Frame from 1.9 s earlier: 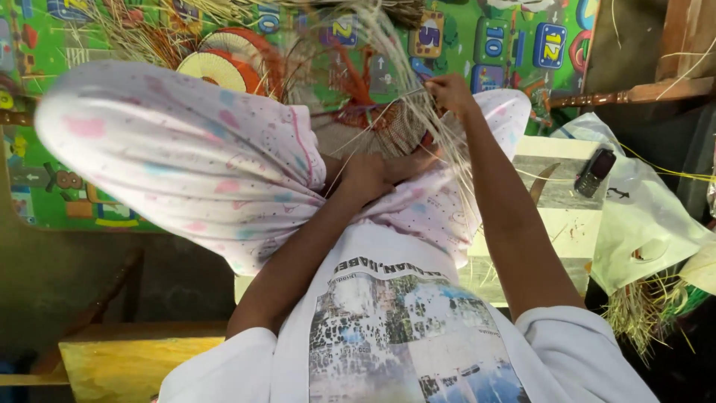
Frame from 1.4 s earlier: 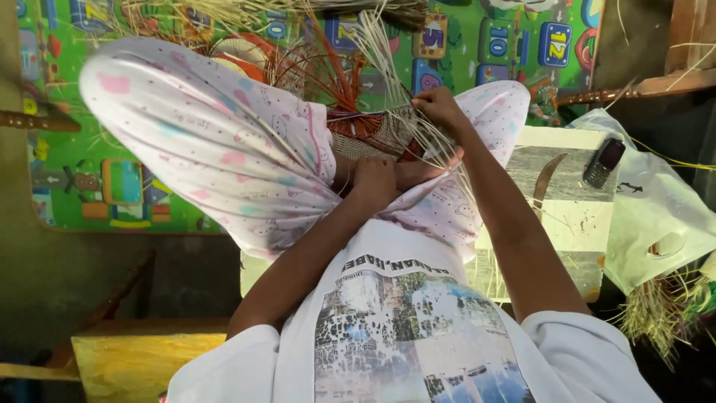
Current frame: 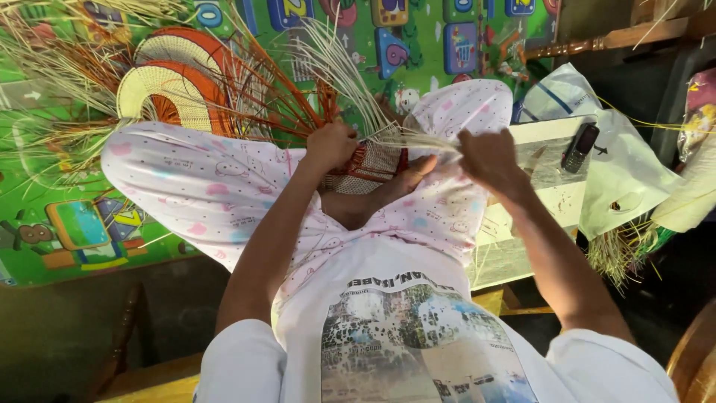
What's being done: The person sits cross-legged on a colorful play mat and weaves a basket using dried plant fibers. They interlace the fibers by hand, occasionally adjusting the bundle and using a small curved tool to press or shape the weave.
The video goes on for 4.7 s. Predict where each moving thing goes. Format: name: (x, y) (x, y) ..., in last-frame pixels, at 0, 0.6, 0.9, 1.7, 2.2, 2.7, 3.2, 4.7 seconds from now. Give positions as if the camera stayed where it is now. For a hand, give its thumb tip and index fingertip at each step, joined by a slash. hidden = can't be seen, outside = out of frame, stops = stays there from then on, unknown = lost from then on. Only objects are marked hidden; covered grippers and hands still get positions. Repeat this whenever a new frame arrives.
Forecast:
partly woven orange and cream piece with loose fibers: (365, 162) (368, 159) (365, 159) (337, 164) (358, 165) (365, 155) stops
left hand: (356, 142)/(355, 141) (352, 140)/(346, 142) (345, 148)/(342, 150) (310, 164)/(312, 164) (252, 139)/(238, 142) (201, 238)/(192, 253) (255, 221)/(238, 240) (365, 133)/(359, 139)
right hand: (457, 153)/(465, 162) (407, 130)/(397, 118) (395, 122)/(389, 118) (336, 134)/(330, 114) (336, 180)/(327, 170) (340, 176)/(327, 165) (398, 107)/(397, 108) (364, 114)/(369, 97)

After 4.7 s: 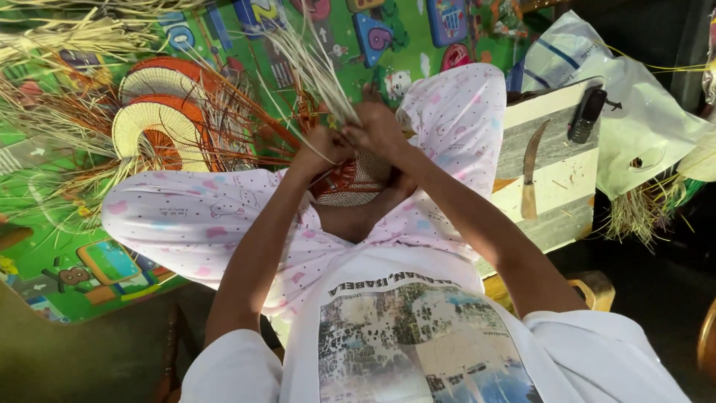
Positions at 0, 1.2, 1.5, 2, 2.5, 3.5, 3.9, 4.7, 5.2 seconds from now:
left hand: (350, 153)/(345, 159) (355, 142)/(344, 161) (357, 147)/(352, 150) (364, 150)/(355, 134) (357, 152)/(351, 133) (368, 140)/(366, 129) (367, 140)/(363, 135) (366, 136)/(362, 124) (366, 134)/(359, 122)
right hand: (347, 131)/(348, 114) (357, 149)/(366, 142) (347, 125)/(350, 120) (352, 124)/(353, 118) (369, 138)/(368, 135) (366, 138)/(365, 129) (362, 148)/(362, 148) (363, 128)/(364, 120) (366, 131)/(366, 125)

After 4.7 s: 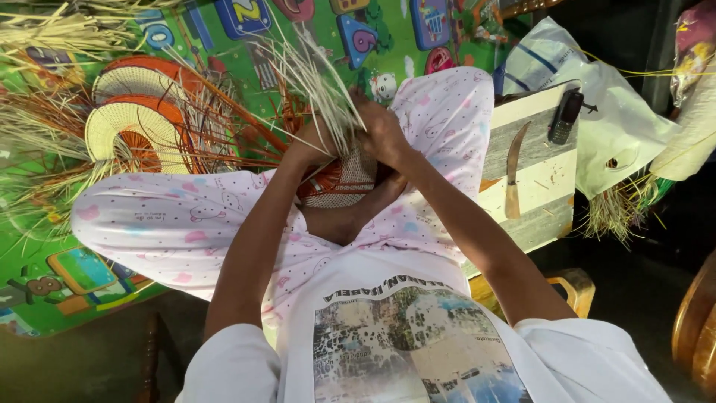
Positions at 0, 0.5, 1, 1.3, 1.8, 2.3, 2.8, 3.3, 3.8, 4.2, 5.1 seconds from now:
left hand: (351, 135)/(347, 123) (351, 132)/(344, 121) (350, 131)/(347, 126) (352, 137)/(346, 133) (341, 139)/(333, 144) (345, 134)/(334, 143) (351, 127)/(338, 135) (350, 126)/(335, 135) (354, 127)/(338, 139) (358, 135)/(347, 139) (346, 133)/(336, 145)
right hand: (348, 127)/(349, 118) (350, 129)/(351, 124) (351, 126)/(349, 121) (355, 130)/(356, 121) (352, 139)/(361, 135) (356, 146)/(356, 136) (357, 138)/(360, 140) (356, 132)/(364, 131) (354, 124)/(357, 120) (358, 124)/(362, 125) (362, 133)/(363, 134)

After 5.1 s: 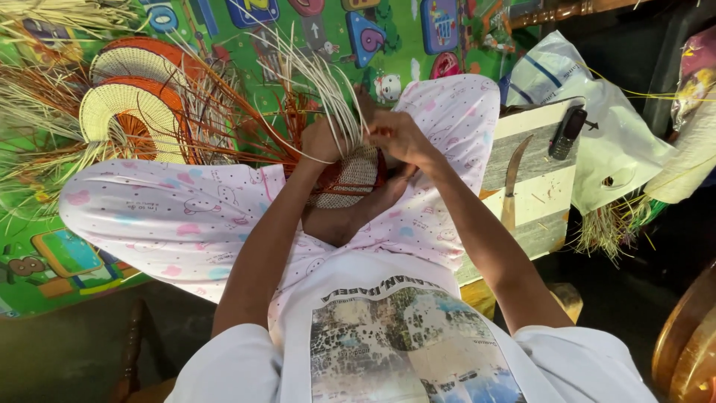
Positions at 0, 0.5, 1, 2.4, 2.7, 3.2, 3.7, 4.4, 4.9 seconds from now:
left hand: (350, 132)/(338, 143) (337, 109)/(330, 121) (272, 41)/(269, 42) (345, 116)/(341, 127) (357, 127)/(360, 119) (365, 134)/(367, 134) (353, 122)/(341, 122) (369, 127)/(339, 126) (358, 127)/(346, 126)
right hand: (366, 133)/(367, 134) (356, 110)/(354, 95) (378, 173)/(381, 154) (377, 120)/(370, 124) (397, 93)/(397, 94) (368, 107)/(367, 114) (379, 124)/(373, 129) (397, 57)/(383, 70) (371, 126)/(363, 125)

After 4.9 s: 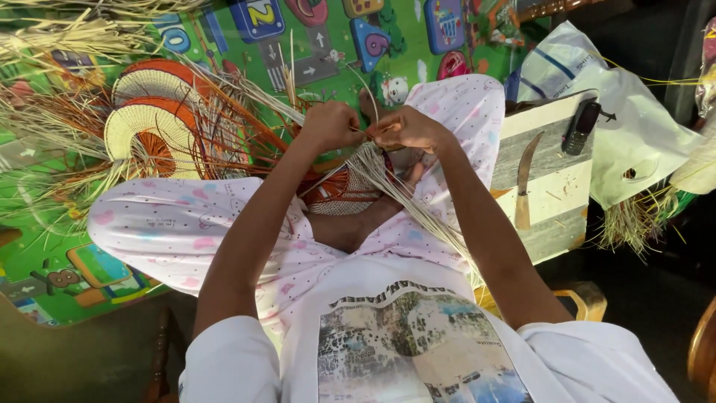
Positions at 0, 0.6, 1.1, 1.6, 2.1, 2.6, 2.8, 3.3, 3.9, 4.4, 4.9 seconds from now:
partly woven orange and cream piece with loose fibers: (345, 185) (345, 183) (347, 187) (348, 186) (359, 196) (359, 197) (355, 184) (349, 188) (338, 201) (342, 199) (347, 192)
left hand: (363, 137)/(351, 136) (363, 142)/(345, 133) (356, 133)/(353, 128) (345, 129)/(343, 133) (385, 162)/(382, 170) (341, 153)/(346, 164) (334, 180)/(335, 186) (321, 184)/(324, 190) (312, 191)/(314, 204) (230, 195)/(222, 192) (237, 298)/(228, 292)
right hand: (375, 136)/(367, 135) (369, 113)/(371, 125) (370, 123)/(371, 133) (358, 129)/(367, 143) (448, 22)/(447, 36) (341, 167)/(333, 161) (367, 131)/(364, 130) (373, 137)/(374, 135) (329, 173)/(327, 169) (334, 210)/(323, 197) (332, 204)/(321, 192)

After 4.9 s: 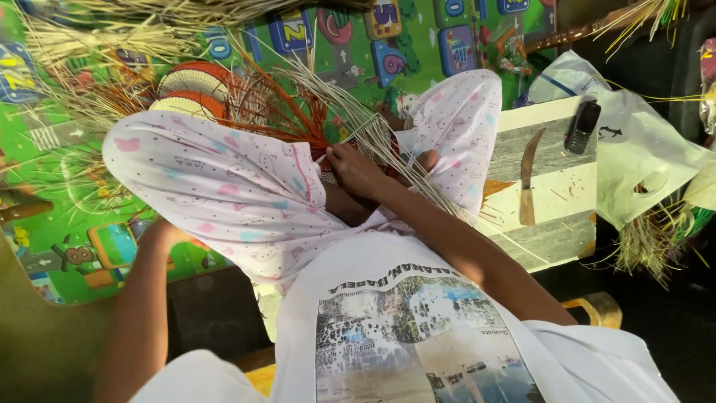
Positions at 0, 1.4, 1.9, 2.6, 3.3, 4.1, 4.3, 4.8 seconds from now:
partly woven orange and cream piece with loose fibers: (350, 157) (349, 145) (351, 138) (349, 153) stops
left hand: (236, 247)/(229, 246) (333, 112)/(328, 116) (348, 133)/(352, 132) (349, 129)/(350, 129) (354, 132)/(347, 130) (350, 124)/(348, 124) (354, 125)/(349, 127) (360, 121)/(352, 124)
right hand: (335, 166)/(327, 155) (376, 109)/(375, 111) (398, 20)/(375, 37) (359, 125)/(364, 111) (342, 101)/(348, 93) (370, 129)/(371, 125) (350, 106)/(355, 97) (352, 110)/(359, 95)

